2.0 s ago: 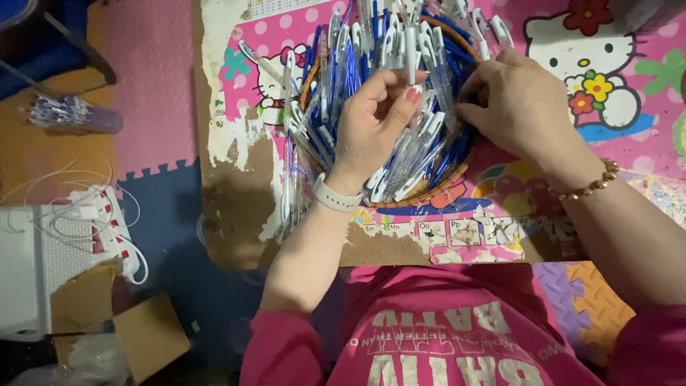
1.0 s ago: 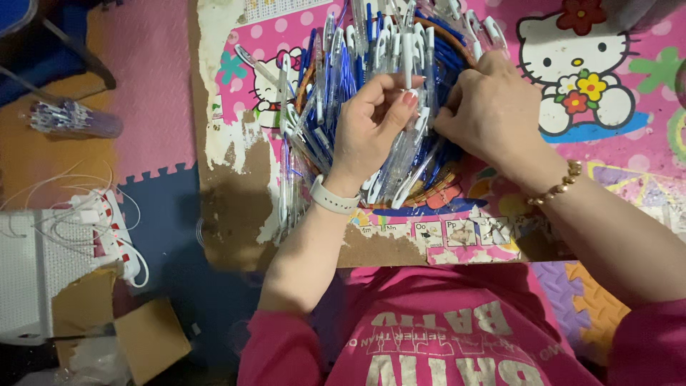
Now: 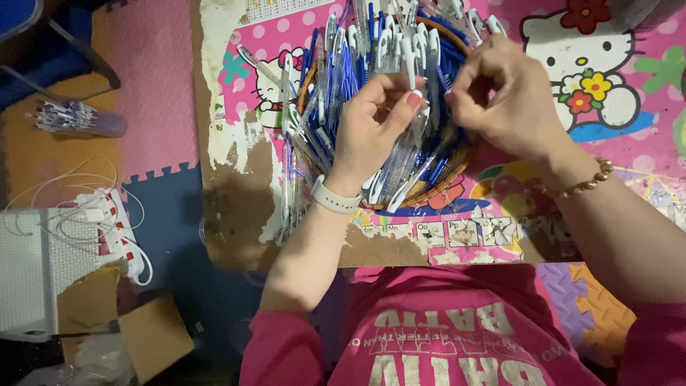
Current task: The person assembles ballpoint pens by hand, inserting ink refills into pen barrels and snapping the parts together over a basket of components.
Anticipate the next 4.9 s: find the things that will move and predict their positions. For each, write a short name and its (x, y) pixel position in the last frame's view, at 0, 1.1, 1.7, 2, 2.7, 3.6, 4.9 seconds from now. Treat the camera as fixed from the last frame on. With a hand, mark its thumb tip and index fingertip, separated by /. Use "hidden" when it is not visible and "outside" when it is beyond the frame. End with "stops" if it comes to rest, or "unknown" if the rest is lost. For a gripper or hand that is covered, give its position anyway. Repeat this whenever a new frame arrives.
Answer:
clear pen barrel with white clip: (412, 79) (403, 80) (415, 87) (420, 89) (427, 97) (431, 98) (436, 105)
thin blue ink refill: (454, 94) (460, 90) (475, 76) (491, 78) (517, 78) hidden (551, 49)
left hand: (418, 101)/(421, 84) (408, 97)/(413, 89) (420, 103)/(420, 97) (421, 107)/(423, 86) (426, 105)/(433, 80) (431, 110)/(434, 83) (437, 114)/(443, 87)
right hand: (454, 96)/(464, 100) (467, 84)/(481, 85) (487, 58)/(498, 61) (498, 53)/(512, 58) (504, 56)/(514, 69) (484, 72)/(480, 61) (554, 31)/(594, 16)

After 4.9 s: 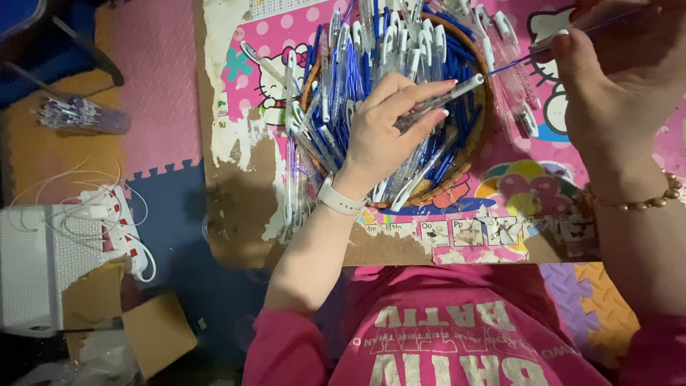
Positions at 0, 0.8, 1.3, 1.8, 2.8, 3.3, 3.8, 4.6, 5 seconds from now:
clear pen barrel with white clip: (439, 102) (436, 105) (426, 88) (424, 76) (414, 74) (426, 82) (449, 117) (453, 123) (454, 125)
thin blue ink refill: (557, 44) (453, 93) hidden hidden hidden hidden hidden hidden hidden
blue plastic pen tube: hidden hidden hidden hidden (448, 108) (437, 119) (546, 42) (517, 63) (519, 70)
left hand: (441, 111)/(447, 84) (445, 121)/(446, 85) (426, 104)/(425, 77) (421, 97)/(416, 66) (419, 94)/(412, 63) (427, 101)/(420, 73) (450, 128)/(456, 93) (452, 134)/(458, 102) (452, 134)/(464, 108)
right hand: (561, 26)/(603, 10) (480, 83)/(469, 62) (466, 129)/(491, 117) (461, 118)/(471, 119) (465, 113)/(454, 102) (439, 133)/(444, 127) (537, 50)/(591, 0) (523, 58)/(550, 35) (525, 62)/(552, 42)

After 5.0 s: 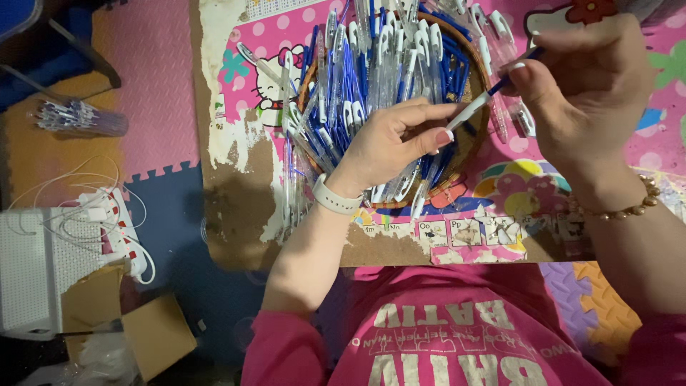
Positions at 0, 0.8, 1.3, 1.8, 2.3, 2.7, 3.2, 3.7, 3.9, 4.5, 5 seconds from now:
clear pen barrel with white clip: (450, 127) (446, 125) (441, 119) (424, 111) (421, 104) (430, 109) (437, 116) stops
blue plastic pen tube: (514, 71) (505, 73) (494, 63) (434, 55) (422, 53) (465, 42) (489, 62) (491, 69) (492, 70) (490, 80) (473, 86)
left hand: (448, 135)/(460, 109) (445, 133)/(459, 109) (440, 130)/(453, 107) (424, 119)/(433, 89) (420, 114)/(429, 86) (428, 121)/(439, 90) (434, 128)/(447, 102) (435, 132)/(449, 105) (436, 132)/(450, 105) (437, 133)/(451, 110) (433, 132)/(446, 105)
right hand: (520, 63)/(547, 42) (506, 63)/(536, 56) (493, 68)/(518, 38) (432, 48)/(441, 30) (427, 40)/(429, 31) (465, 32)/(480, 13) (498, 50)/(520, 37) (500, 63)/(514, 48) (503, 62)/(517, 49) (504, 64)/(521, 54) (483, 79)/(485, 70)

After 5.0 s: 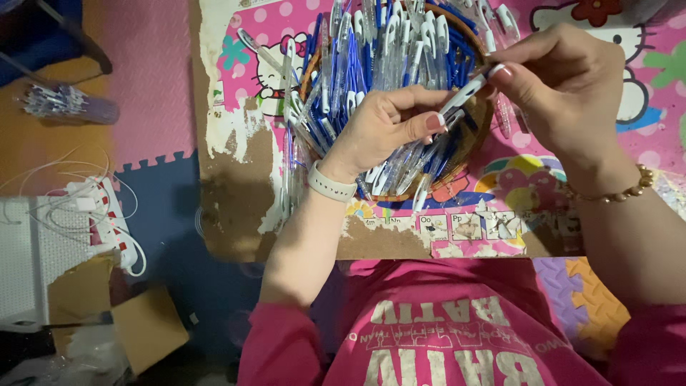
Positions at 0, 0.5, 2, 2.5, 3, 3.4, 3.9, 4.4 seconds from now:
left hand: (440, 124)/(454, 98) (441, 124)/(454, 102) (438, 109)/(452, 75) (439, 109)/(456, 79) (432, 101)/(451, 78) (431, 106)/(448, 82) stops
right hand: (494, 71)/(496, 62) (484, 73)/(482, 68) unknown

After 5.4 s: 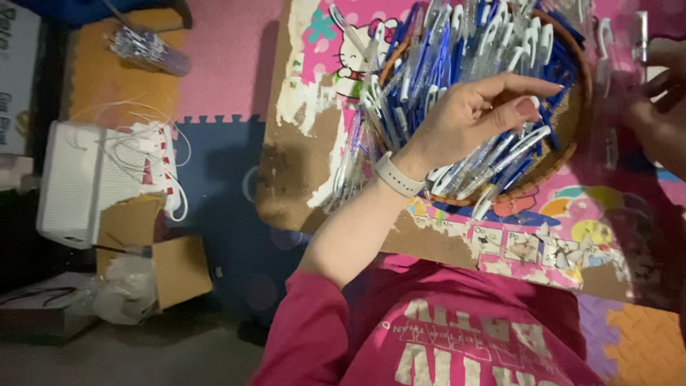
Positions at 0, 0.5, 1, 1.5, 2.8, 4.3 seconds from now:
clear pen barrel with white clip: (641, 62) (564, 106) (585, 64) (594, 68) (558, 50) (592, 99)
left hand: (533, 113)/(556, 94) (527, 98)/(545, 65) (508, 72)/(514, 36) (518, 84)/(530, 50) (507, 70)/(527, 54) (539, 114)/(556, 95)
right hand: (607, 83)/(612, 70) (564, 129)/(561, 96) (604, 91)/(604, 78) (566, 120)/(569, 104) (558, 122)/(574, 98) (613, 87)/(617, 86)

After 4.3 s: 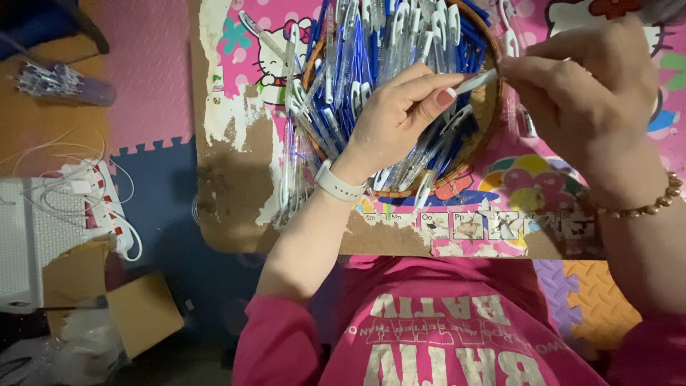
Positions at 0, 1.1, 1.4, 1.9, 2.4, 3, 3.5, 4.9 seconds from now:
clear pen barrel with white clip: (452, 92) (397, 51) (407, 45) (411, 59) (437, 82) (447, 90) (441, 81) (400, 56)
thin blue ink refill: hidden hidden hidden (452, 118) (542, 38) (548, 40) (484, 59) (409, 80)
left hand: (449, 98)/(463, 77) (389, 59)/(424, 40) (395, 59)/(429, 37) (405, 62)/(437, 41) (431, 84)/(452, 71) (443, 95)/(460, 77) (434, 87)/(455, 74) (392, 53)/(396, 39)
right hand: (506, 64)/(509, 62) (438, 135)/(421, 125) (439, 130)/(426, 130) (436, 117)/(443, 120) (521, 13)/(519, 26) (534, 18)/(505, 38) (503, 68)/(497, 37) (487, 64)/(492, 63)

